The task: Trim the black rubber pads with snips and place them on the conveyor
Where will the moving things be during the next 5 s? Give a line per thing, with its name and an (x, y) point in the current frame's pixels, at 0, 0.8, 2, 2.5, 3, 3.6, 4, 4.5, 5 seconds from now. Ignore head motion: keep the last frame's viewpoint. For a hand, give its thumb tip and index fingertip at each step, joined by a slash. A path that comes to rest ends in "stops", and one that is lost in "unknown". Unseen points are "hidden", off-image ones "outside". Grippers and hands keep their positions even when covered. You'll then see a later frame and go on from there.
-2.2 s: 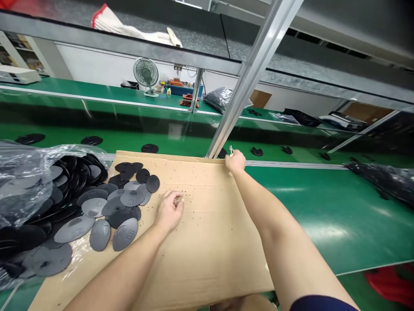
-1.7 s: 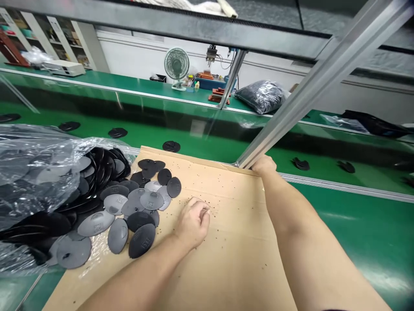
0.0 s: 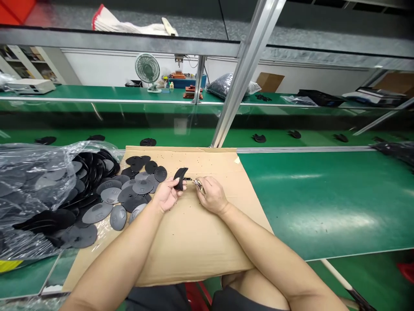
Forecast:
cream-handled snips: (199, 185) (197, 184) (187, 193) (186, 194) (191, 185) (193, 177) (195, 171) (198, 184) (201, 180)
black notched rubber pad: (180, 178) (179, 178) (177, 187) (177, 188) (153, 162) (144, 167) (159, 172) (176, 180) (182, 180)
small black oval pad: (160, 174) (160, 174) (160, 174) (160, 174) (160, 174) (158, 171) (188, 171) (184, 182) hidden
left hand: (181, 180)/(179, 178) (181, 179)/(179, 177) (183, 177)/(182, 177) (183, 177)/(182, 178) (155, 165)/(152, 168) (151, 173)/(148, 173) (161, 169)/(161, 172) (183, 180)/(180, 176) (187, 182)/(185, 175)
right hand: (199, 188)/(195, 181) (202, 188)/(195, 181) (191, 198)/(185, 187) (191, 199)/(186, 193) (188, 188)/(186, 185) (158, 178)/(156, 175) (192, 174)/(188, 168) (194, 185)/(191, 177) (192, 180)/(193, 180)

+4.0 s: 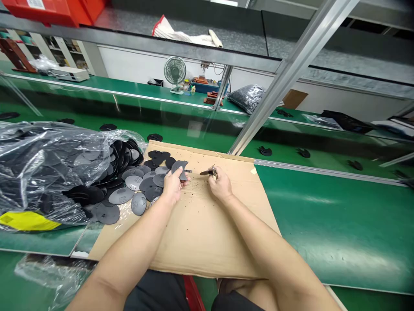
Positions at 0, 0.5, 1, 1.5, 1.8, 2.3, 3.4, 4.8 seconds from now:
cream-handled snips: (214, 174) (218, 186) (221, 184) (220, 183) (221, 184) (219, 190) (227, 189) (224, 187)
black notched rubber pad: (180, 169) (192, 180) (193, 181) (195, 184) (196, 183) (197, 184) (186, 175) (175, 139)
small black oval pad: (207, 173) (205, 182) hidden hidden hidden hidden hidden hidden
left hand: (183, 167)/(182, 170) (204, 181)/(199, 177) (209, 182)/(204, 176) (210, 186)/(209, 179) (209, 182)/(205, 176) (208, 181)/(206, 177) (198, 174)/(195, 167) (186, 172)/(181, 165)
right hand: (211, 176)/(207, 169) (214, 187)/(211, 178) (213, 182)/(213, 182) (210, 185)/(212, 186) (211, 184)/(212, 186) (212, 187)/(209, 185) (222, 179)/(220, 178) (218, 180)/(221, 178)

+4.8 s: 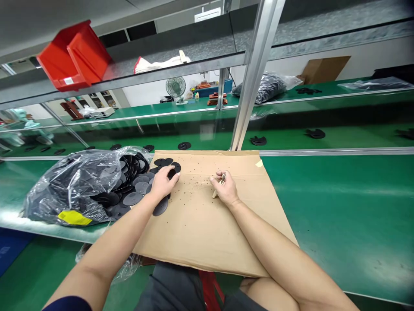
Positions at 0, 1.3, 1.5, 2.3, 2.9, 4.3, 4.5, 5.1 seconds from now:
cream-handled snips: (219, 183) (250, 148) (253, 145) (213, 191) (224, 187) (211, 187) (211, 187) (217, 186)
black notched rubber pad: (258, 141) (254, 141) (254, 141) (187, 174) (198, 179) (190, 180) (191, 180) (197, 183)
left hand: (179, 173)/(176, 168) (198, 178)/(203, 182) (197, 177)/(203, 181) (194, 177)/(197, 177) (196, 181)/(197, 174) (193, 177)/(194, 172) (193, 178)/(194, 172) (204, 186)/(201, 175)

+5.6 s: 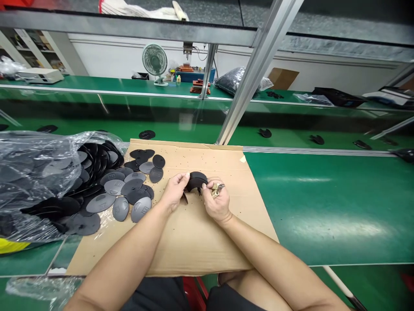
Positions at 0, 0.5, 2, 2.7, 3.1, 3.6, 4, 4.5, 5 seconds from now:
cream-handled snips: (217, 190) (201, 200) (197, 196) (203, 193) (217, 187) (219, 184) (215, 188) stops
black notched rubber pad: (197, 181) (183, 184) (184, 192) (183, 172) (191, 178) (188, 177) (186, 177) (194, 181) (194, 183)
left hand: (191, 173)/(192, 176) (184, 173)/(184, 168) (192, 181)/(195, 178) (184, 173)/(182, 172) (197, 181)/(194, 172) (196, 181)/(193, 176) (193, 178)/(191, 171) (200, 185)/(200, 177) (200, 188)/(200, 181)
right hand: (205, 185)/(208, 187) (193, 199)/(191, 189) (205, 200)/(200, 201) (195, 191)/(194, 188) (205, 182)/(208, 179) (207, 182)/(209, 180) (203, 185)/(206, 176) (202, 182)/(206, 183) (202, 185)/(204, 187)

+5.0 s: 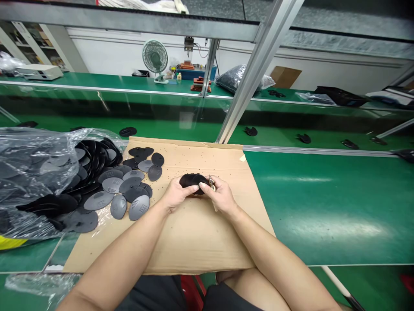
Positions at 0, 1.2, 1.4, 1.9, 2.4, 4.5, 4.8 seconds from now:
cream-handled snips: (212, 184) (208, 193) (212, 185) (220, 184) (219, 185) hidden (222, 183)
black notched rubber pad: (193, 181) (195, 181) (188, 176) (179, 135) (169, 135) stops
small black oval pad: (157, 159) (157, 159) (157, 159) (158, 159) (158, 159) (177, 161) (177, 161)
left hand: (199, 187)/(199, 180) (196, 180)/(197, 178) (191, 177)/(184, 167) (178, 134)/(177, 121) (159, 165)/(150, 154) (188, 180)/(189, 180) (187, 177)/(186, 178)
right hand: (201, 184)/(202, 185) (198, 191)/(196, 189) (205, 182)/(204, 178) (212, 178)/(210, 175) (212, 178)/(211, 175) unknown

